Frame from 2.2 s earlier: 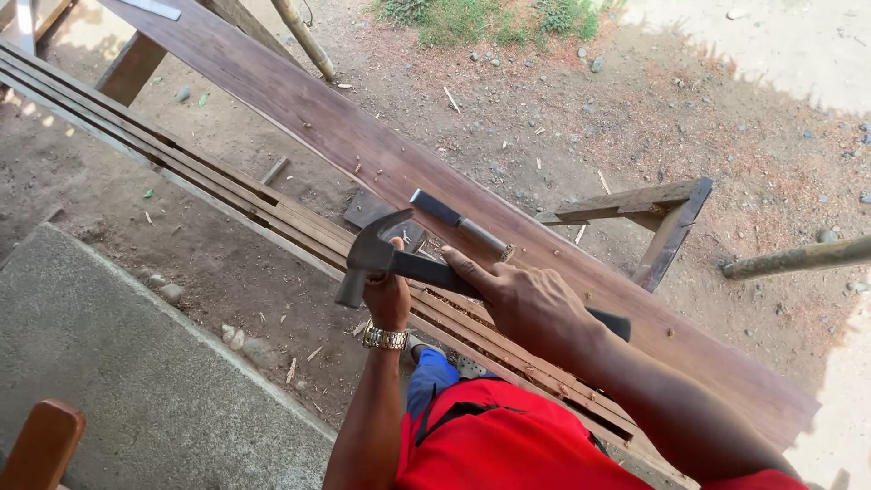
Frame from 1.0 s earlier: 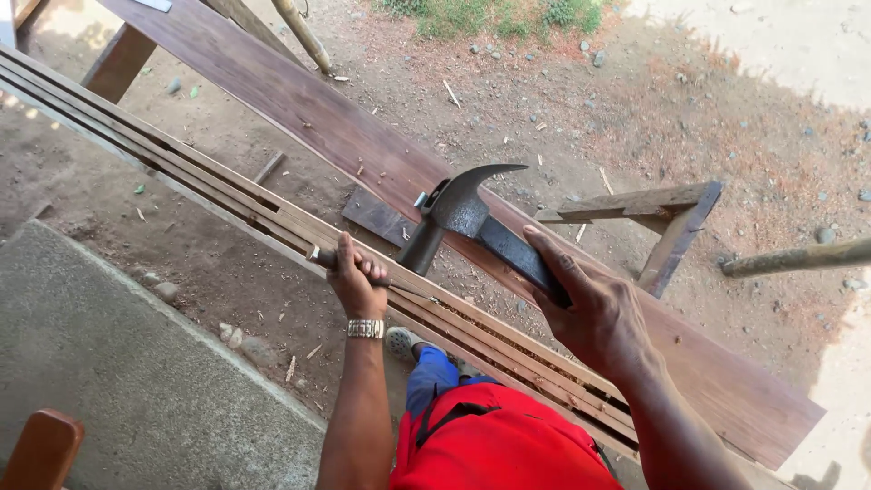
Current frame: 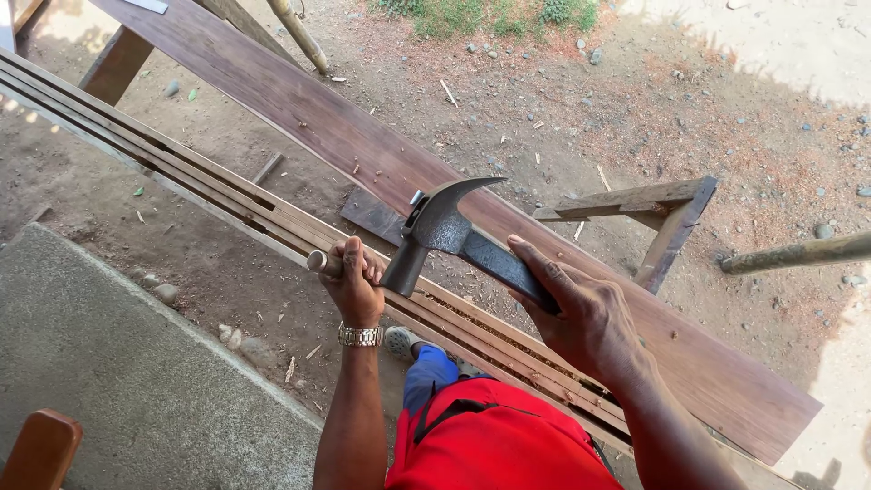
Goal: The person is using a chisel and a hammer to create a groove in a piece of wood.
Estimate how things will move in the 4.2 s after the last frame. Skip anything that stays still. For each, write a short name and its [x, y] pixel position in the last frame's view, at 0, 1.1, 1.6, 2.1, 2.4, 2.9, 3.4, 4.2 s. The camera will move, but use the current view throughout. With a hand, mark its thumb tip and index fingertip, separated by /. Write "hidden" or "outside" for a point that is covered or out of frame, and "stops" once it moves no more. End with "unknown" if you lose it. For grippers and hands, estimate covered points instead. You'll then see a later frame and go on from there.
claw hammer with black handle: [487, 256] [453, 271] [448, 271] [466, 288] [450, 282] [443, 287] [423, 286] [452, 295]
narrow chisel with metal-capped handle: [357, 271] [395, 274] hidden hidden hidden hidden hidden hidden
left hand: [353, 240]/[354, 261] [418, 267]/[414, 263] [419, 264]/[422, 243] [415, 260]/[415, 239] [418, 259]/[416, 239] [416, 262]/[415, 243] [419, 254]/[414, 257] [416, 254]/[413, 257]
right hand: [513, 295]/[515, 237] [486, 322]/[483, 243] [500, 294]/[464, 242] [489, 291]/[484, 233] [502, 292]/[454, 248] [487, 303]/[471, 246] [496, 302]/[458, 242] [498, 308]/[477, 247]

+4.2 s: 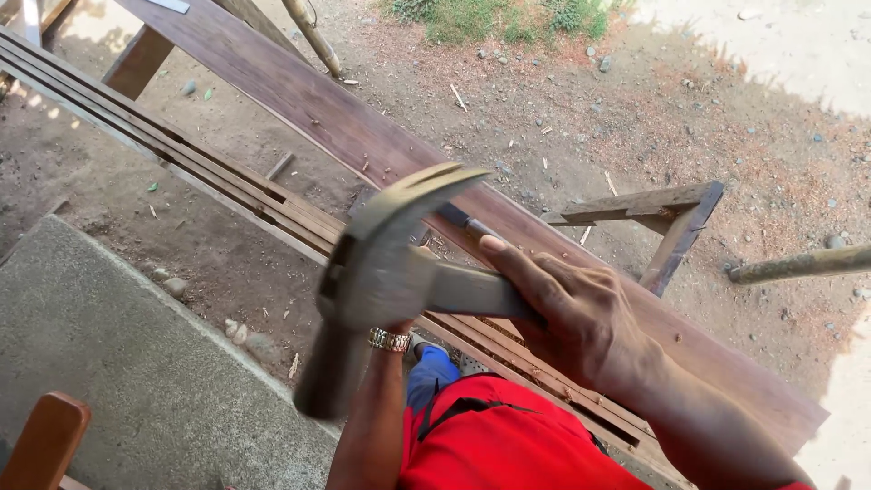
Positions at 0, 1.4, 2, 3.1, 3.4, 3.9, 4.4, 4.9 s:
claw hammer with black handle: [460, 290] [466, 284] [551, 279] [517, 291] [511, 290] [477, 263] [468, 260] [425, 272]
narrow chisel with metal-capped handle: hidden [406, 287] [358, 259] [362, 272] [362, 271] [389, 262] [390, 273] [390, 281]
left hand: [423, 256]/[420, 259] [430, 282]/[430, 269] [342, 222]/[352, 246] [359, 238]/[357, 257] [358, 237]/[358, 257] [402, 239]/[398, 256] [418, 265]/[411, 265] [411, 255]/[407, 245]
right hand: [504, 305]/[485, 242] [502, 313]/[481, 258] [529, 313]/[553, 309] [507, 320]/[525, 304] [503, 321]/[522, 307] [490, 302]/[506, 265] [476, 278]/[494, 256] [482, 278]/[468, 248]

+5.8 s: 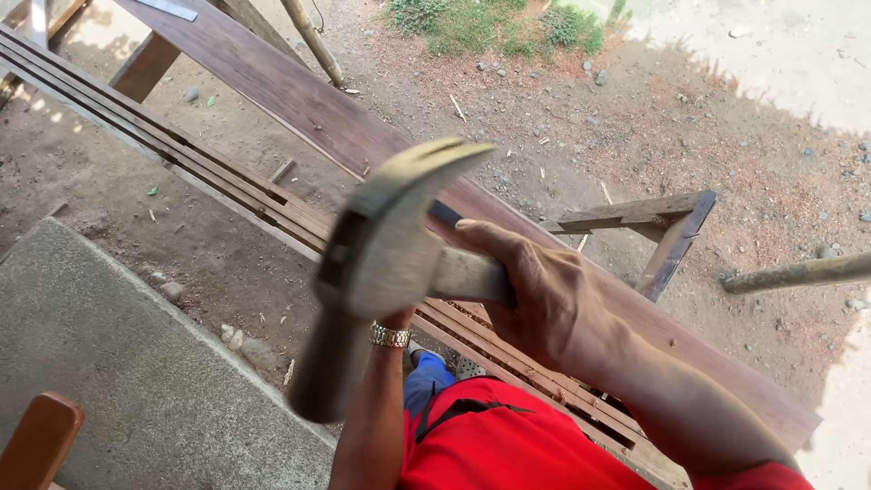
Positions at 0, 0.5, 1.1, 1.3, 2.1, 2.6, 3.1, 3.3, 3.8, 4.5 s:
claw hammer with black handle: [460, 275] [445, 274] [450, 275] [436, 269] [452, 278] [480, 262] [507, 261] [511, 260] [501, 268] [485, 268]
narrow chisel with metal-capped handle: hidden hidden hidden hidden hidden [479, 316] [356, 267] [361, 270] [359, 268] [367, 260]
left hand: [410, 265]/[400, 253] [412, 246]/[414, 250] [414, 265]/[411, 244] [409, 264]/[395, 254] [412, 258]/[410, 247] [487, 305]/[485, 297] [332, 230]/[342, 253] [342, 235]/[351, 258] [354, 235]/[356, 257] [375, 230]/[375, 249]
right hand: [483, 277]/[469, 226] [499, 279]/[464, 231] [498, 284]/[456, 235] [492, 283]/[455, 227] [486, 294]/[460, 243] [508, 298]/[496, 239] [519, 291]/[519, 237] [516, 288]/[518, 234] [508, 296]/[508, 242] [500, 299]/[497, 243]

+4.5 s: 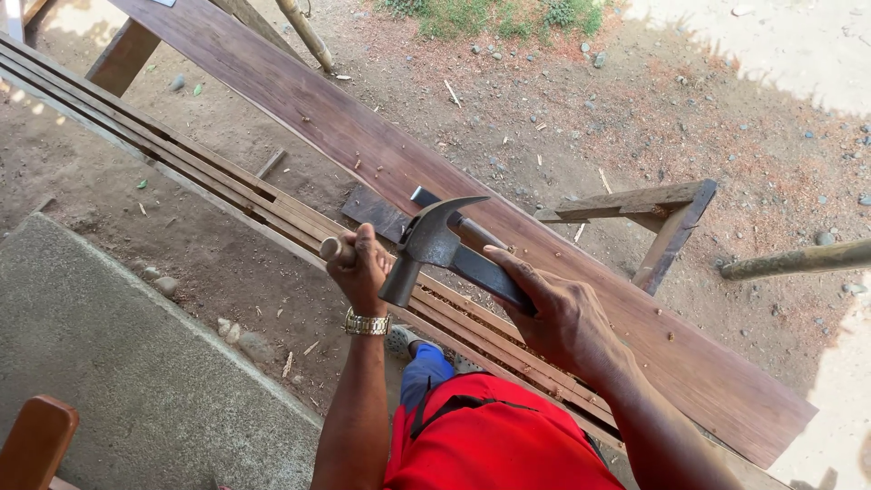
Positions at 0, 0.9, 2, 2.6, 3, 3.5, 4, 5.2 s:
claw hammer with black handle: [479, 269] [439, 275] [422, 279] [442, 273] [444, 277] [437, 280] [442, 287] [488, 268]
narrow chisel with metal-capped handle: [361, 260] hidden hidden hidden hidden hidden hidden [466, 340]
left hand: [368, 230]/[368, 249] [410, 250]/[409, 242] [412, 249]/[407, 260] [415, 257]/[414, 256] [415, 261]/[407, 254] [416, 253]/[413, 268] [421, 254]/[417, 270] [490, 325]/[474, 339]
right hand: [494, 302]/[491, 244] [480, 290]/[445, 244] [485, 288]/[439, 238] [488, 280]/[443, 237] [480, 279]/[454, 211] [492, 284]/[439, 241] [481, 296]/[445, 253] [512, 296]/[504, 244]

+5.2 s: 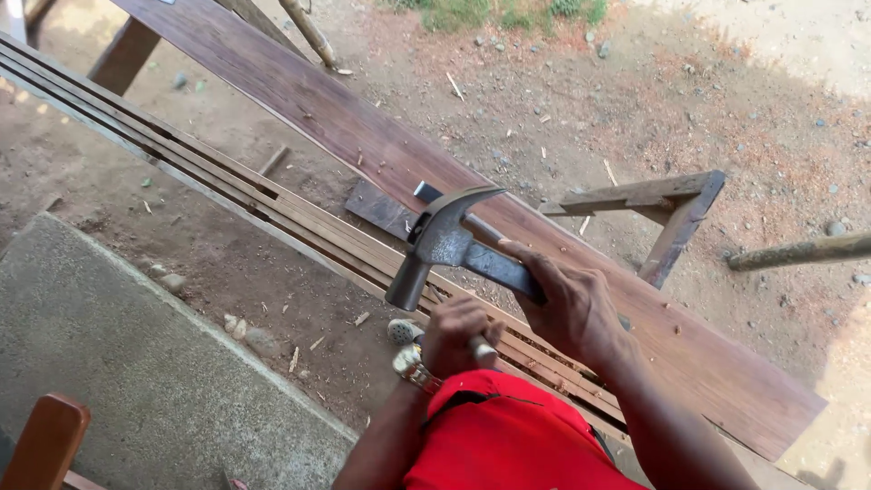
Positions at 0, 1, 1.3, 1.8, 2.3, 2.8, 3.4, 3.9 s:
claw hammer with black handle: [493, 265] [492, 275] [489, 278] [478, 275] [468, 257] [450, 246] [421, 259] [433, 268]
narrow chisel with metal-capped handle: [470, 338] [354, 253] [356, 253] [361, 249] [396, 260] [393, 264] [389, 269] hidden
left hand: [494, 322]/[477, 336] [350, 217]/[348, 235] [350, 219]/[348, 234] [367, 219]/[365, 236] [424, 242]/[408, 232] [419, 254]/[413, 235] [411, 259]/[401, 257] [408, 247]/[407, 238]
right hand: [516, 294]/[508, 241] [505, 300]/[507, 248] [504, 306]/[504, 253] [498, 305]/[496, 253] [489, 304]/[484, 241] [459, 277]/[461, 210] [468, 282]/[427, 212] [489, 271]/[430, 233]

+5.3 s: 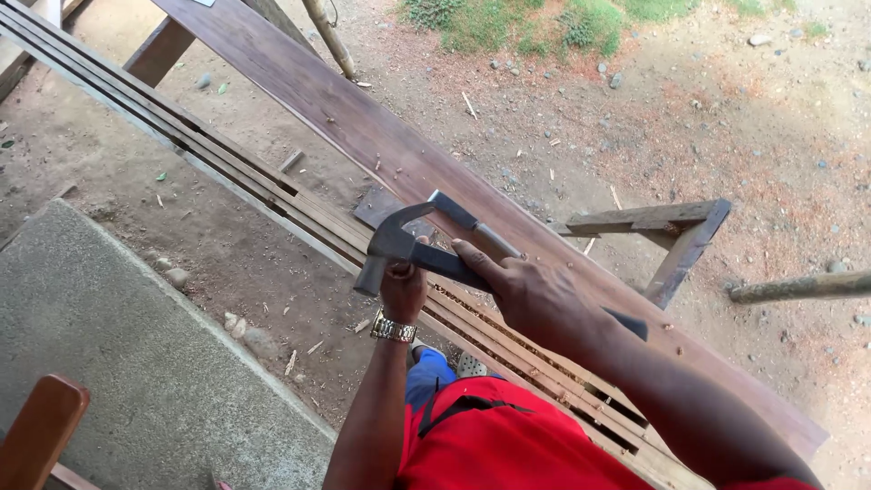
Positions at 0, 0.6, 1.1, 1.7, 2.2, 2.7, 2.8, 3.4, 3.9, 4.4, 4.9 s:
claw hammer with black handle: [456, 268] [445, 259] [446, 267] [457, 275] [480, 279] [563, 365] [571, 363] [585, 371] [584, 376] [633, 448] [634, 463]
narrow chisel with metal-capped handle: [404, 274] hidden hidden hidden [402, 267] [420, 274] [431, 283] [382, 259] [406, 242] [536, 377] [557, 350]
left hand: [425, 253]/[425, 251] [423, 255]/[414, 242] [422, 245]/[420, 257] [422, 250]/[420, 255] [427, 253]/[422, 245] [448, 260]/[444, 272] [459, 274]/[459, 277] [363, 219]/[368, 243] [409, 224]/[409, 236] [564, 422]/[580, 410] [593, 381]/[599, 372]
right hand: [495, 281]/[457, 234] [491, 273]/[456, 211] [502, 271]/[448, 230] [506, 286]/[458, 240] [509, 309]/[495, 259] [562, 396]/[587, 391] [562, 394]/[588, 394] [575, 393]/[599, 398] [565, 393]/[588, 396] [596, 442]/[608, 451] [606, 446]/[613, 454]

